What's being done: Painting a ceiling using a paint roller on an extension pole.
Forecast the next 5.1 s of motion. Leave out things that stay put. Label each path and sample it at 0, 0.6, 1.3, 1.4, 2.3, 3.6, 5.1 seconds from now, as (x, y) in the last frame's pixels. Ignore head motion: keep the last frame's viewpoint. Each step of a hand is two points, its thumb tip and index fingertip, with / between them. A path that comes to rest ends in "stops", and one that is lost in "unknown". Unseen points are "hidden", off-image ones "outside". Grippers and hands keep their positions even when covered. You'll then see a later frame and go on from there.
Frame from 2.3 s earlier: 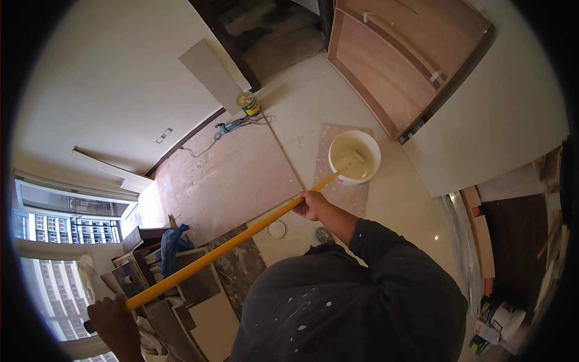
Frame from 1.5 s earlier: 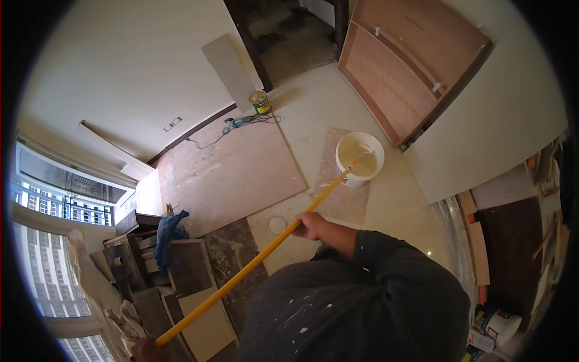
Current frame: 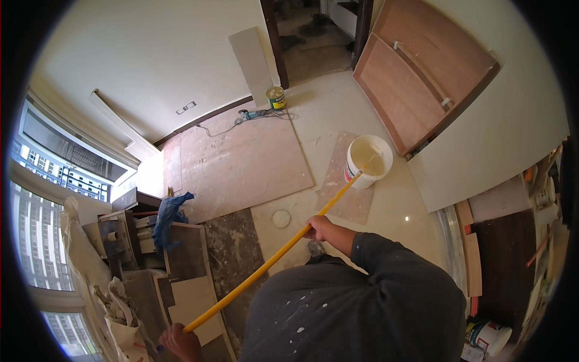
paint roller on yellow extension pole: (296, 238) (298, 238) (279, 267) (279, 269) (284, 276) hidden hidden
left hand: (182, 329)/(184, 332) (186, 335)/(187, 336) (178, 360)/(175, 357) (178, 361)/(175, 358) outside/(202, 360) outside (35, 269)/(41, 265)
right hand: (304, 221)/(303, 222) (305, 224)/(304, 225) (290, 239)/(288, 243) (289, 241)/(288, 244) (294, 249)/(293, 249) unknown

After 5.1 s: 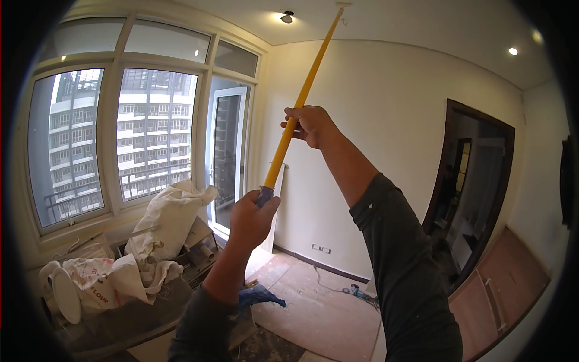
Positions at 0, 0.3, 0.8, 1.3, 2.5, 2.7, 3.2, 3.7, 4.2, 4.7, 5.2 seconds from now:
paint roller on yellow extension pole: (298, 107) (280, 113) (179, 125) (52, 174) (252, 87) (267, 91) (209, 119) (87, 138) (42, 150) (158, 107) (278, 88)
left hand: (274, 200)/(267, 205) (252, 223)/(246, 229) (161, 302)/(163, 302) (95, 361)/(99, 355) (216, 185)/(215, 196) (235, 177)/(233, 187) (173, 237)/(177, 242) (86, 309)/(95, 305) unknown
right hand: (285, 108)/(287, 112) (265, 120)/(270, 124) (147, 158)/(178, 152) (31, 250)/(62, 215) (239, 90)/(245, 96) (253, 93)/(257, 97) (187, 140)/(213, 123) (57, 231)/(92, 165) unknown

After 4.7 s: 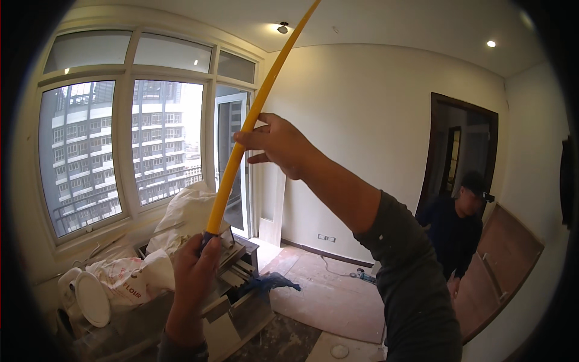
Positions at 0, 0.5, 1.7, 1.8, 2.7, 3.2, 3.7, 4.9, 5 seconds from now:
paint roller on yellow extension pole: (253, 115) (305, 102) (234, 136) (215, 138) (215, 121) (275, 107) (293, 100) (178, 154) (207, 173)
left hand: (214, 237)/(218, 247) (282, 172)/(280, 184) (205, 286)/(210, 290) (188, 306)/(195, 305) (181, 247)/(189, 246) (248, 180)/(249, 191) (272, 155)/(272, 166) (158, 339)/(162, 339) outside/(175, 358)
right hand: (235, 133)/(249, 121) (293, 104)/(293, 107) (212, 191)/(232, 156) (186, 216)/(213, 167) (193, 139)/(203, 135) (264, 107)/(262, 113) (281, 97)/(281, 103) (150, 201)/(170, 169) (188, 192)/(201, 172)

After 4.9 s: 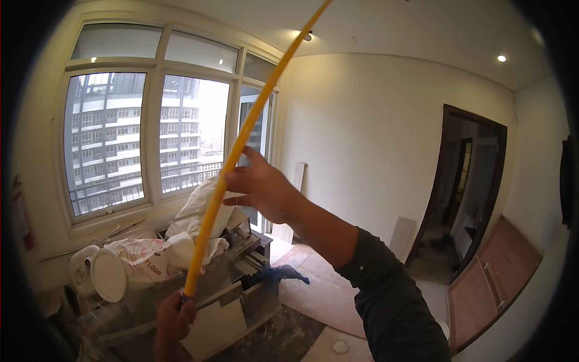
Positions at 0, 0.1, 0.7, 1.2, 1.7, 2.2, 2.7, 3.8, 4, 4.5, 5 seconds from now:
paint roller on yellow extension pole: (240, 143) (258, 160) (353, 312) (395, 327) (420, 310) (426, 299) (420, 304) (403, 325) (402, 328) (401, 332) (391, 346)
left hand: (192, 299)/(194, 302) (199, 326)/(200, 323) outside (301, 319)/(295, 312) (407, 283)/(406, 275) (414, 261)/(413, 255) (380, 267)/(381, 261) (342, 315)/(336, 308) (342, 318)/(337, 310) (334, 327)/(331, 323) (309, 352)/(310, 346)
right hand: (227, 172)/(232, 154) (250, 170)/(252, 158) (367, 298)/(367, 299) (394, 330)/(391, 331) (418, 324)/(415, 324) (419, 317)/(417, 317) (413, 317)/(410, 318) (398, 332)/(396, 333) (397, 334)/(395, 336) (396, 337)/(394, 339) (386, 348)/(383, 349)

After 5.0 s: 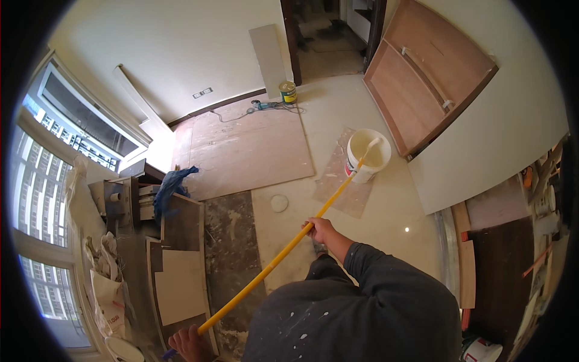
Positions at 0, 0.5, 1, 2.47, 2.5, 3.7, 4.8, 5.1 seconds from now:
paint roller on yellow extension pole: (301, 234) (287, 275) (154, 248) hidden hidden hidden hidden hidden
left hand: (199, 333)/(194, 328) outside outside (69, 325)/(70, 316) (63, 315)/(68, 311) (68, 275)/(74, 277) outside/(98, 353) (55, 298)/(56, 283)
right hand: (309, 216)/(307, 218) (299, 238)/(300, 235) (147, 220)/(155, 186) unknown

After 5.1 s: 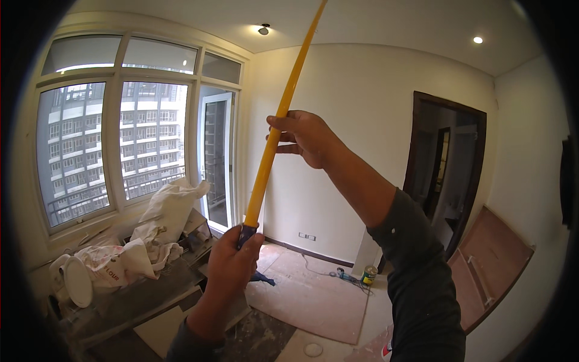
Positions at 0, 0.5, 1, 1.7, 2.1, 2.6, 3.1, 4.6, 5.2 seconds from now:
paint roller on yellow extension pole: (285, 103) (314, 105) (302, 121) (227, 146) (189, 139) (242, 109) (284, 105) (152, 140) (238, 109)
left hand: (259, 233)/(260, 231) (300, 179)/(299, 186) (284, 217)/(283, 223) (210, 327)/(213, 314) (181, 334)/(185, 321) (213, 247)/(219, 243) (268, 179)/(268, 188) (142, 319)/(152, 305) (206, 219)/(213, 221)
right hand: (269, 116)/(271, 121) (303, 105)/(304, 111) (290, 131)/(293, 129) (185, 225)/(222, 181) (144, 215)/(185, 178) (219, 127)/(233, 128) (272, 107)/(276, 112) (117, 225)/(157, 162) (220, 124)/(230, 121)

